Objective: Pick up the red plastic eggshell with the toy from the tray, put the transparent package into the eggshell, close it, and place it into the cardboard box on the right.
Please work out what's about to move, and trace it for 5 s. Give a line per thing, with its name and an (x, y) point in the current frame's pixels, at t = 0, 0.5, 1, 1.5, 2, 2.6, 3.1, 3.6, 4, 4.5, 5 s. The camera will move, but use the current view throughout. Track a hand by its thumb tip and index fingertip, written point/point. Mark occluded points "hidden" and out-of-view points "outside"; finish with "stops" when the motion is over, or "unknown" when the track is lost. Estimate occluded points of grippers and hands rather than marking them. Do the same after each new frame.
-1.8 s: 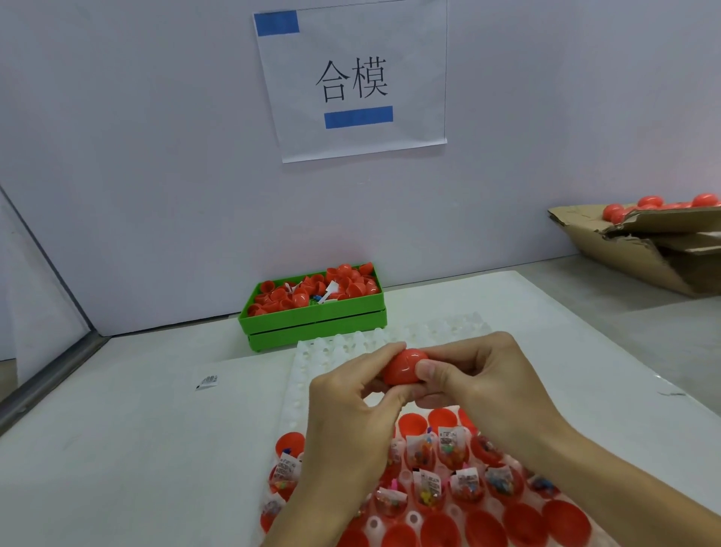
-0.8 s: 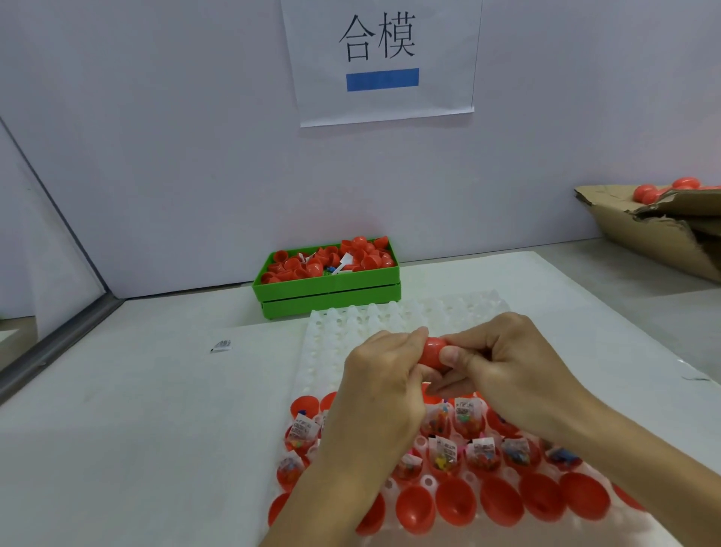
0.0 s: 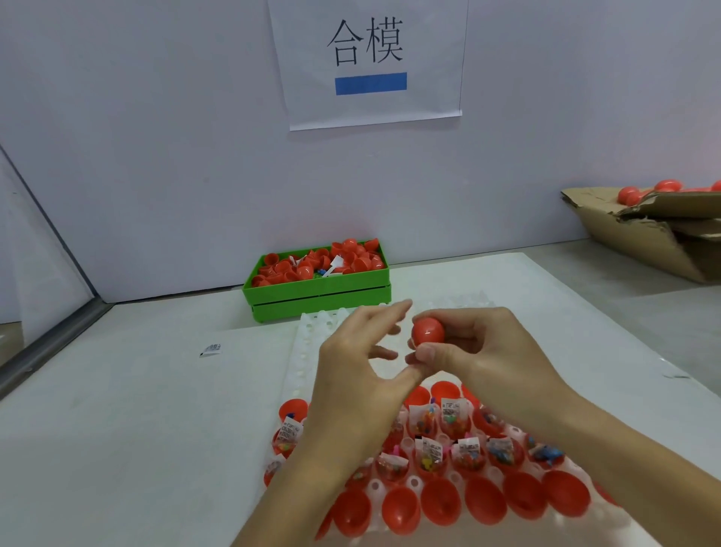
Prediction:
red plastic egg: (428, 333) (416, 334) (351, 308) (364, 320) (374, 308) (378, 312) (431, 304) (476, 290) (488, 256) hidden hidden
left hand: (436, 351)/(416, 293) (419, 343)/(424, 313) (356, 306)/(369, 301) (387, 322)/(360, 317) (391, 307)/(385, 308) (358, 297)/(415, 334) (367, 292)/(417, 347) (339, 321)/(357, 342) (337, 318)/(355, 338) (358, 327)/(372, 344) (363, 343)/(375, 358)
right hand: (412, 350)/(403, 332) (412, 336)/(394, 337) (441, 303)/(413, 313) (432, 316)/(409, 316) (437, 313)/(413, 312) (423, 322)/(411, 293) (434, 318)/(425, 279) (483, 272)/(473, 282) (491, 232)/(487, 264) (613, 178)/(610, 178) (479, 274)/(467, 272)

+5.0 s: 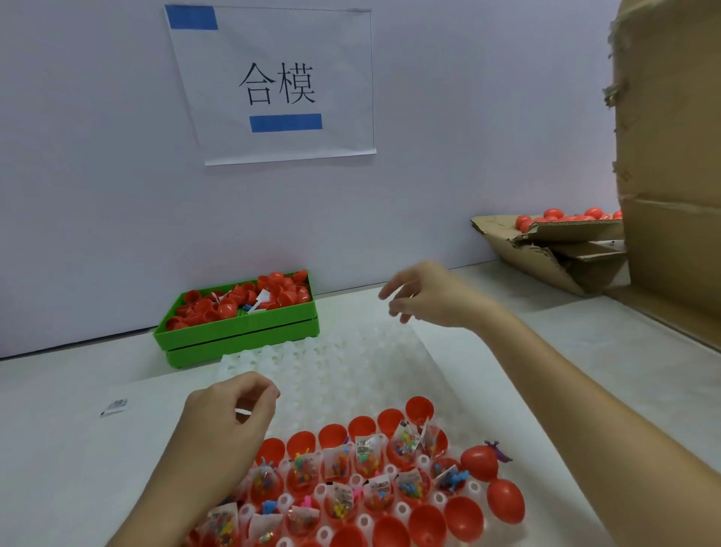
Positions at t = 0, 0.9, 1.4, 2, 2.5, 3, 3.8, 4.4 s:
red plastic egg: (427, 423) (424, 421) (419, 388) (345, 400) (324, 388) (331, 387) (338, 391) (343, 397)
transparent toy packet: (431, 438) (431, 438) (416, 387) (336, 411) (319, 405) (326, 397) (332, 402) (335, 407)
left hand: (277, 387)/(288, 403) (294, 406)/(302, 413) (310, 401)/(320, 402) (364, 426)/(352, 401) (351, 401)/(325, 366) (352, 408)/(329, 386) (355, 413)/(338, 393) (363, 419)/(344, 384)
right hand: (394, 304)/(383, 304) (407, 399)/(407, 406) (416, 356)/(415, 367) (366, 365)/(351, 364) (341, 402)/(322, 399) (357, 385)/(330, 369) (358, 392)/(342, 397) (335, 403)/(327, 388)

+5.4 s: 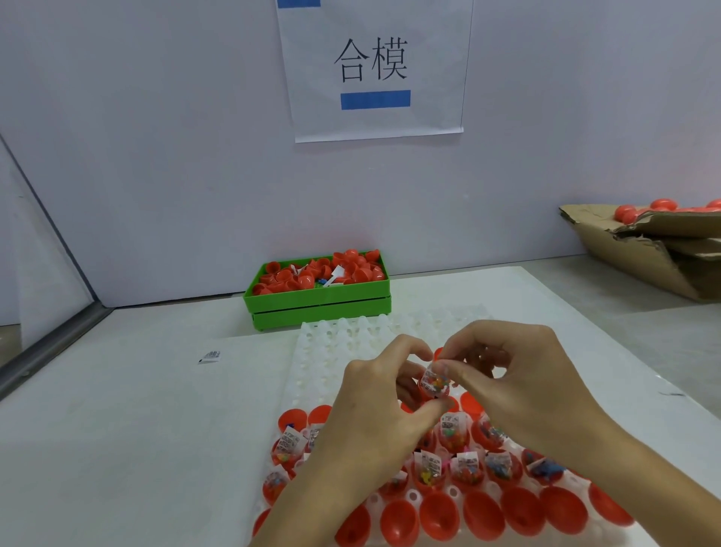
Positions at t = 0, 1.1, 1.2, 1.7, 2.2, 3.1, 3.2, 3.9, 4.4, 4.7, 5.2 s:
red plastic egg: (436, 378) (440, 385) (443, 383) (441, 363) (440, 362) (446, 364) (447, 360) (436, 354) stops
transparent toy packet: (434, 381) (437, 384) (436, 387) (432, 365) (428, 361) (432, 366) (431, 363) (429, 359) (430, 358) (423, 356) (422, 354)
left hand: (458, 399)/(442, 361) (463, 403)/(442, 371) (460, 401)/(445, 376) (444, 380)/(437, 362) (438, 376)/(432, 352) (435, 381)/(440, 353) (433, 379)/(436, 350) (439, 376)/(430, 346) (436, 373)/(431, 345) (429, 365)/(424, 321) (424, 358)/(442, 340)
right hand: (433, 366)/(434, 368) (442, 378)/(432, 380) (439, 380)/(433, 387) (445, 370)/(429, 357) (446, 367)/(437, 361) (455, 329)/(439, 313) (478, 309)/(448, 309) (449, 348)/(435, 339) (450, 344)/(435, 334) (443, 357)/(431, 331) (443, 354)/(434, 326)

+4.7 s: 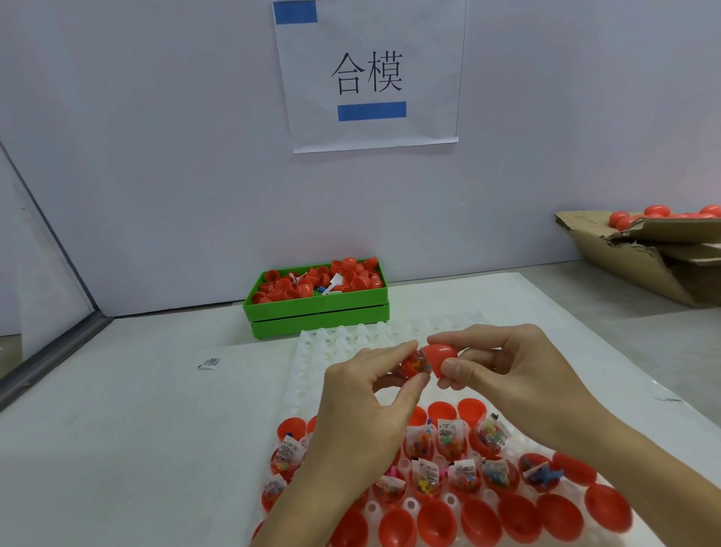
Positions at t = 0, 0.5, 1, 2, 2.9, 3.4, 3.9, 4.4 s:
left hand: (425, 373)/(420, 329) (420, 366)/(438, 348) (421, 366)/(440, 344) (423, 368)/(423, 335) (426, 379)/(425, 337) (428, 372)/(422, 333) (421, 375)/(432, 337) (419, 376)/(430, 345)

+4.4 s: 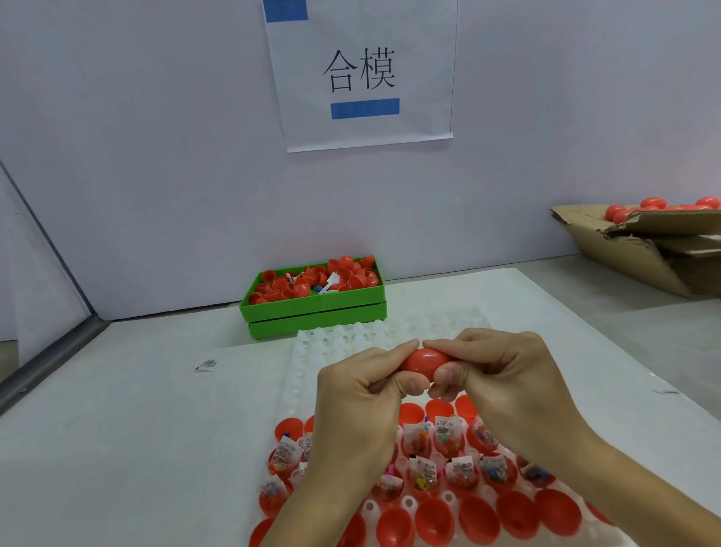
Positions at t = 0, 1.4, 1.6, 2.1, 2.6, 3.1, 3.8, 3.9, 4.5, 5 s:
left hand: (415, 373)/(425, 342) (449, 374)/(415, 312) (440, 366)/(445, 337) (439, 366)/(434, 332) (423, 354)/(446, 368) (413, 345)/(420, 343) (439, 376)/(427, 325) (436, 373)/(426, 329) (436, 382)/(423, 338) (433, 388)/(424, 350)
right hand: (436, 366)/(420, 345) (427, 356)/(406, 337) (431, 364)/(401, 343) (430, 368)/(403, 341) (415, 386)/(401, 335) (436, 361)/(425, 337) (439, 341)/(423, 344) (437, 341)/(421, 345) (436, 354)/(427, 354) (435, 357)/(427, 360)

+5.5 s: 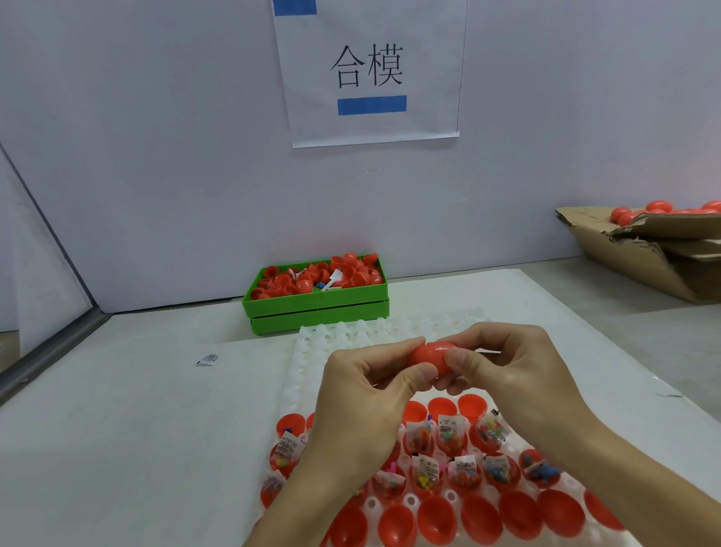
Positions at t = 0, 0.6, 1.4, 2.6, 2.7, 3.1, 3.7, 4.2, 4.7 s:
red plastic egg: (434, 359) (430, 367) (431, 371) (433, 365) (431, 363) (437, 365) (422, 359) (424, 367) (426, 382)
left hand: (436, 370)/(427, 334) (425, 374)/(426, 345) (424, 379)/(437, 357) (440, 365)/(446, 348) (440, 363)/(444, 344) (451, 377)/(454, 343) (440, 374)/(426, 335) (440, 383)/(430, 344) (432, 393)/(451, 362)
right hand: (441, 351)/(434, 350) (437, 362)/(428, 358) (434, 366)/(421, 363) (425, 350)/(386, 354) (426, 349)/(386, 347) (441, 339)/(393, 345) (435, 358)/(423, 349) (436, 365)/(425, 360) (441, 383)/(426, 390)

